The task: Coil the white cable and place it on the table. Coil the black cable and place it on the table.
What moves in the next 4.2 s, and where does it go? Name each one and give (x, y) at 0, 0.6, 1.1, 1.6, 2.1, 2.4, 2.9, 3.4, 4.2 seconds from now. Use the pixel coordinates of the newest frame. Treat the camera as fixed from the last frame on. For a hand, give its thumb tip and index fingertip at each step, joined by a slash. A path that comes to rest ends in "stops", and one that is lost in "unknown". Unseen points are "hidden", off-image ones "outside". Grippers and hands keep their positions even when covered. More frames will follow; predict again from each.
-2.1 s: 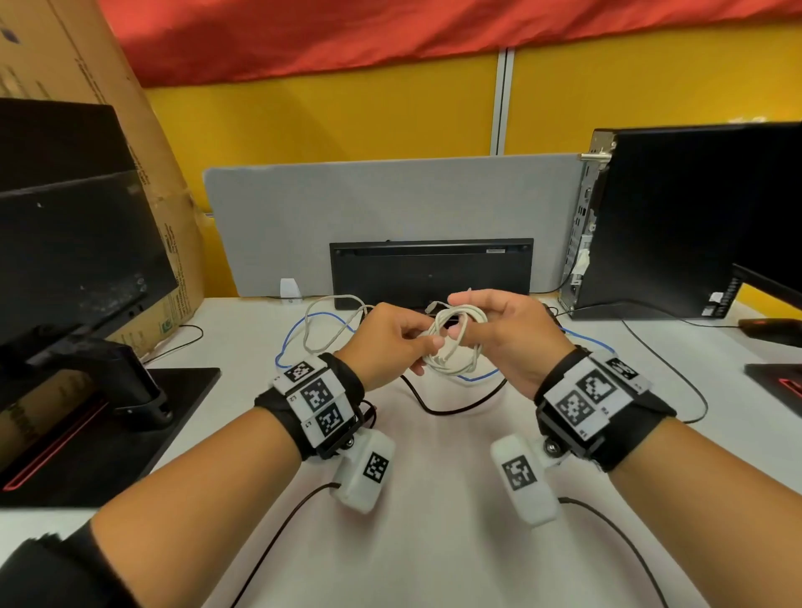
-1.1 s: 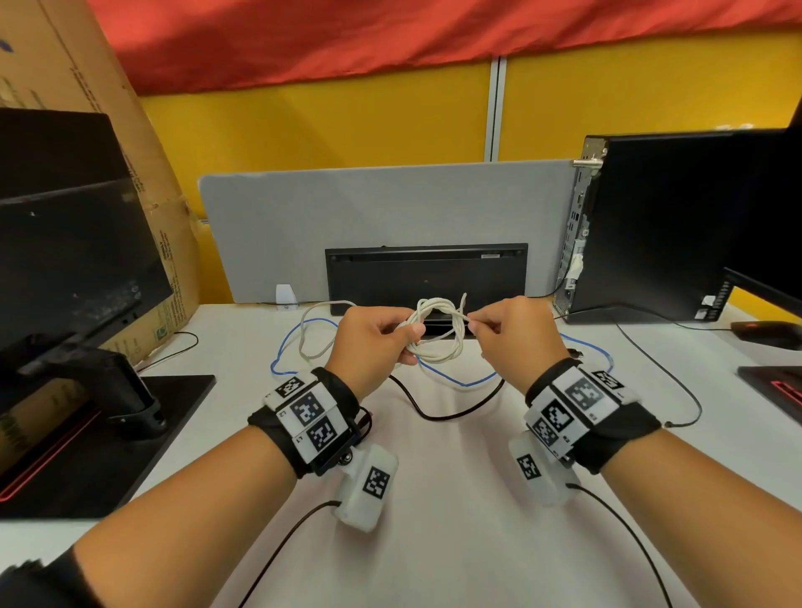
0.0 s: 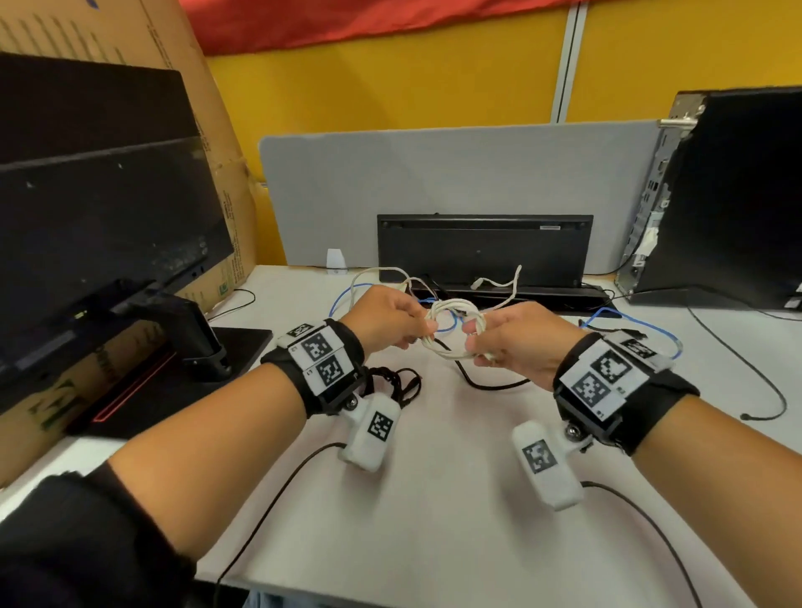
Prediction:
white cable: (454, 328) (404, 401) stops
black cable: (486, 387) (486, 387) (486, 387) (531, 320) (543, 210) (554, 175) (528, 194) (538, 132) (559, 129)
left hand: (438, 324)/(433, 328) (397, 393)/(384, 384) (419, 339)/(416, 342) (537, 324)/(517, 337) (471, 216)/(465, 235) (439, 185)/(439, 206) (434, 129)/(437, 152) (522, 134)/(520, 155) (440, 154)/(442, 175)
right hand: (468, 350)/(465, 339) (427, 405)/(433, 396) (513, 359)/(499, 349) (530, 326)/(528, 330) (616, 198)/(609, 206) (686, 158)/(676, 177) (687, 194)/(667, 196) (552, 123)/(552, 140) (716, 92)/(704, 107)

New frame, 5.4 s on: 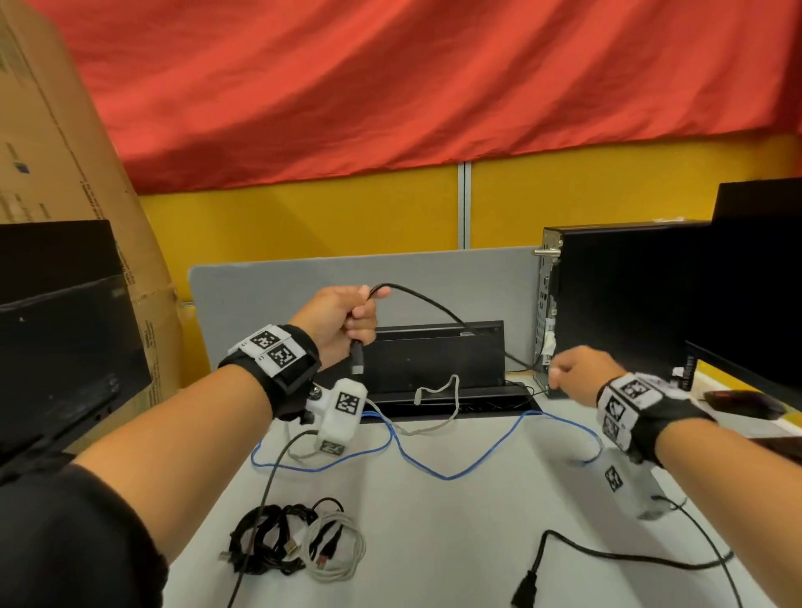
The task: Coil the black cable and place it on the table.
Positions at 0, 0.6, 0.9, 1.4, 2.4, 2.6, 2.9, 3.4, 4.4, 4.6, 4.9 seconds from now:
black cable: (457, 320) (425, 372) (438, 348) (471, 327) (424, 366) (415, 358) (428, 358) (436, 317) (398, 331) (418, 353) (423, 372)
left hand: (367, 292)/(386, 295) (381, 330)/(379, 299) (415, 348)/(420, 311) (446, 356)/(485, 348) (426, 324)/(431, 312) (427, 340)/(419, 313) (428, 355)/(451, 341) (420, 311)/(455, 316) (419, 341)/(415, 340) (417, 337)/(435, 353) (417, 324)/(430, 366)
right hand: (553, 371)/(555, 388) (449, 408)/(506, 429) (461, 341)/(506, 369) (502, 298)/(506, 335) (429, 414)/(422, 428) (437, 403)/(450, 424) (451, 337)/(445, 339) (480, 299)/(462, 299) (444, 350)/(438, 347) (456, 344)/(447, 344) (431, 337)/(408, 301)

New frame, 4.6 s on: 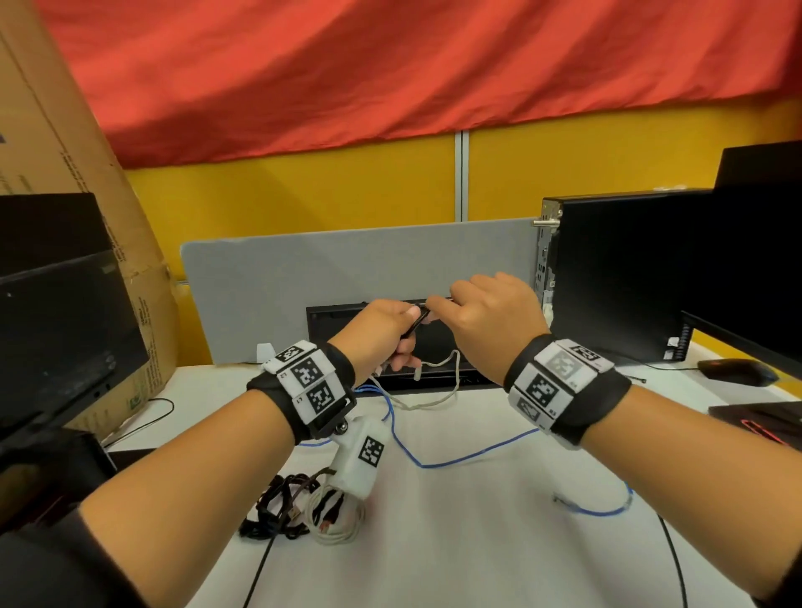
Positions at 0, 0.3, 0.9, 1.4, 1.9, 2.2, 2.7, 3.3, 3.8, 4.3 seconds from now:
black cable: (416, 323) (422, 342) (431, 360) (419, 369) (422, 399) (431, 388) (430, 379) (410, 359) (427, 363) (423, 358)
left hand: (415, 308)/(433, 323) (415, 294)/(429, 335) (426, 313)/(431, 348) (406, 323)/(416, 346) (413, 346)/(418, 365) (428, 337)/(424, 359) (438, 330)/(430, 358) (413, 332)/(404, 351) (414, 322)/(416, 343) (409, 325)/(415, 343)
right hand: (454, 314)/(445, 314) (430, 307)/(406, 271) (446, 328)/(422, 290) (428, 347)/(424, 322) (424, 368)/(429, 353) (434, 329)/(447, 358) (434, 318)/(427, 337) (448, 327)/(430, 334) (451, 333)/(440, 331) (429, 344)/(422, 337)

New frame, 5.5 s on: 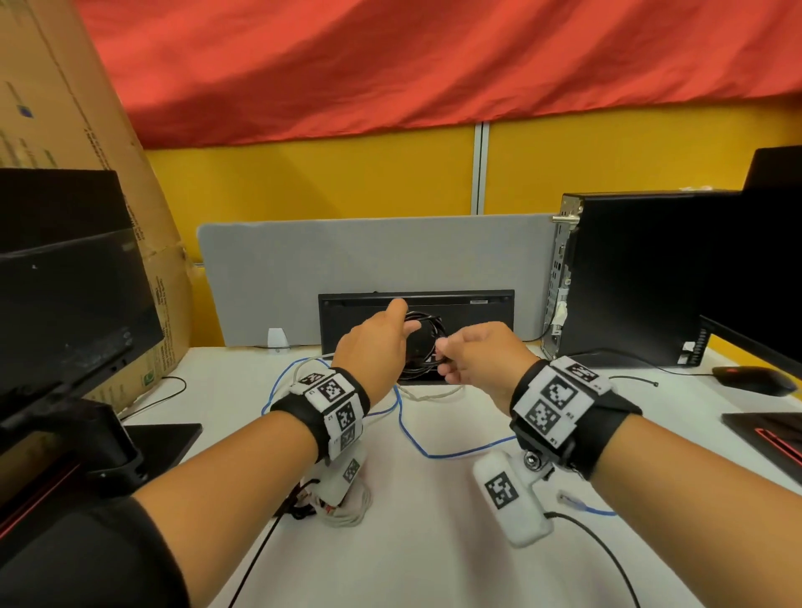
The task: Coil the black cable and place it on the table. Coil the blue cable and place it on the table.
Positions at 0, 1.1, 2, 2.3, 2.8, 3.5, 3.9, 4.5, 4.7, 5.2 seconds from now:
black cable: (422, 345) (443, 339) (435, 346) (440, 344) (428, 364) (375, 457) (366, 489) (371, 483) stops
blue cable: (434, 456) (434, 456) (434, 456) (434, 456) (434, 456) (434, 456) (434, 456) (451, 457) (468, 439) (502, 324)
left hand: (415, 320)/(401, 322) (433, 332)/(443, 332) (413, 350)/(431, 349) (418, 348)/(434, 342) (402, 355)/(413, 356) (368, 438)/(359, 432) (362, 471)/(344, 464) (422, 425)/(418, 423) (471, 419)/(465, 403) (420, 342)/(424, 362)
right hand: (438, 342)/(436, 356) (461, 325)/(459, 331) (445, 340)/(465, 314) (458, 340)/(453, 321) (437, 391)/(429, 364) (401, 454)/(405, 460) (439, 447)/(440, 447) (501, 446)/(501, 430) (483, 429)/(485, 429) (563, 306)/(561, 319)

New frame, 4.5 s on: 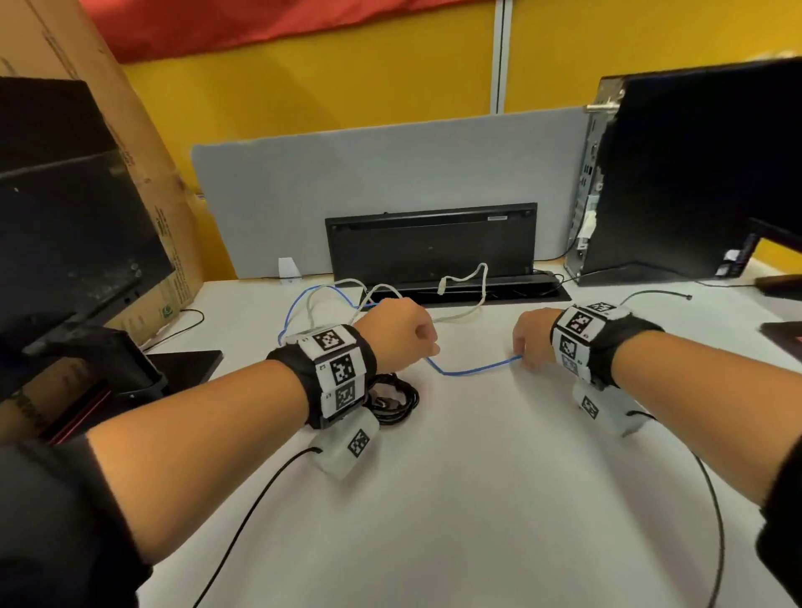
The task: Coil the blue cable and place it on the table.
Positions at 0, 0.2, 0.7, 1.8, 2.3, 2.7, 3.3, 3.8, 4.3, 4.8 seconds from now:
blue cable: (466, 371) (483, 352) (517, 229) (531, 140) (554, 109) (556, 170) (521, 142) (540, 155) (547, 190) (542, 177)
left hand: (436, 341)/(432, 340) (488, 334)/(481, 319) (433, 258)/(437, 279) (498, 152)/(493, 179) (387, 149)/(388, 168) (440, 141)/(442, 160) (417, 173)/(419, 194) (401, 167)/(399, 182) (367, 191)/(338, 207) (356, 184)/(327, 214)
right hand: (519, 361)/(519, 347) (500, 345)/(502, 346) (593, 206)/(590, 222) (529, 145)/(534, 165) (746, 95)/(739, 127) (621, 162)/(602, 152) (637, 106)/(643, 142) (687, 139)/(692, 168) (759, 193)/(759, 216) (755, 165)/(750, 199)

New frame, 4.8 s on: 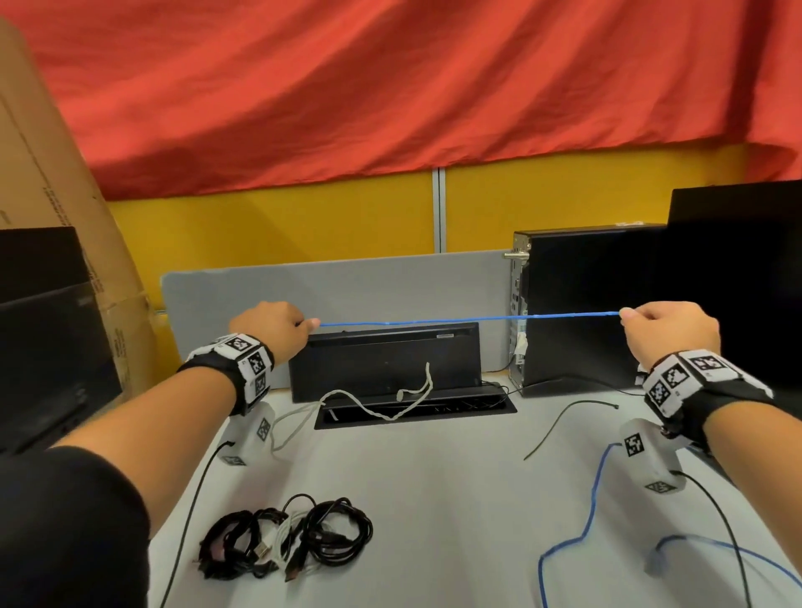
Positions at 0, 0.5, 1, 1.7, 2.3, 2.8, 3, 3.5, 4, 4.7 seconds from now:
blue cable: (469, 320) (440, 368) (407, 385) (471, 349) (443, 377) (409, 397) (430, 412) (442, 432) (403, 411) (424, 441)
left hand: (315, 317)/(288, 343) (341, 307)/(352, 298) (301, 329)/(284, 313) (399, 396)/(417, 388) (433, 363)/(464, 365) (416, 375)/(424, 358) (435, 403)/(453, 393) (445, 425)/(483, 419) (396, 369)/(410, 363) (427, 441)/(456, 443)
right hand: (628, 309)/(630, 335) (554, 392)/(537, 408) (510, 438)/(517, 455) (555, 284)/(544, 305) (496, 422)/(498, 447) (440, 439)/(452, 472) (444, 423)/(459, 443) (452, 386)/(442, 388) (430, 502)/(432, 523) (442, 411)/(446, 419)

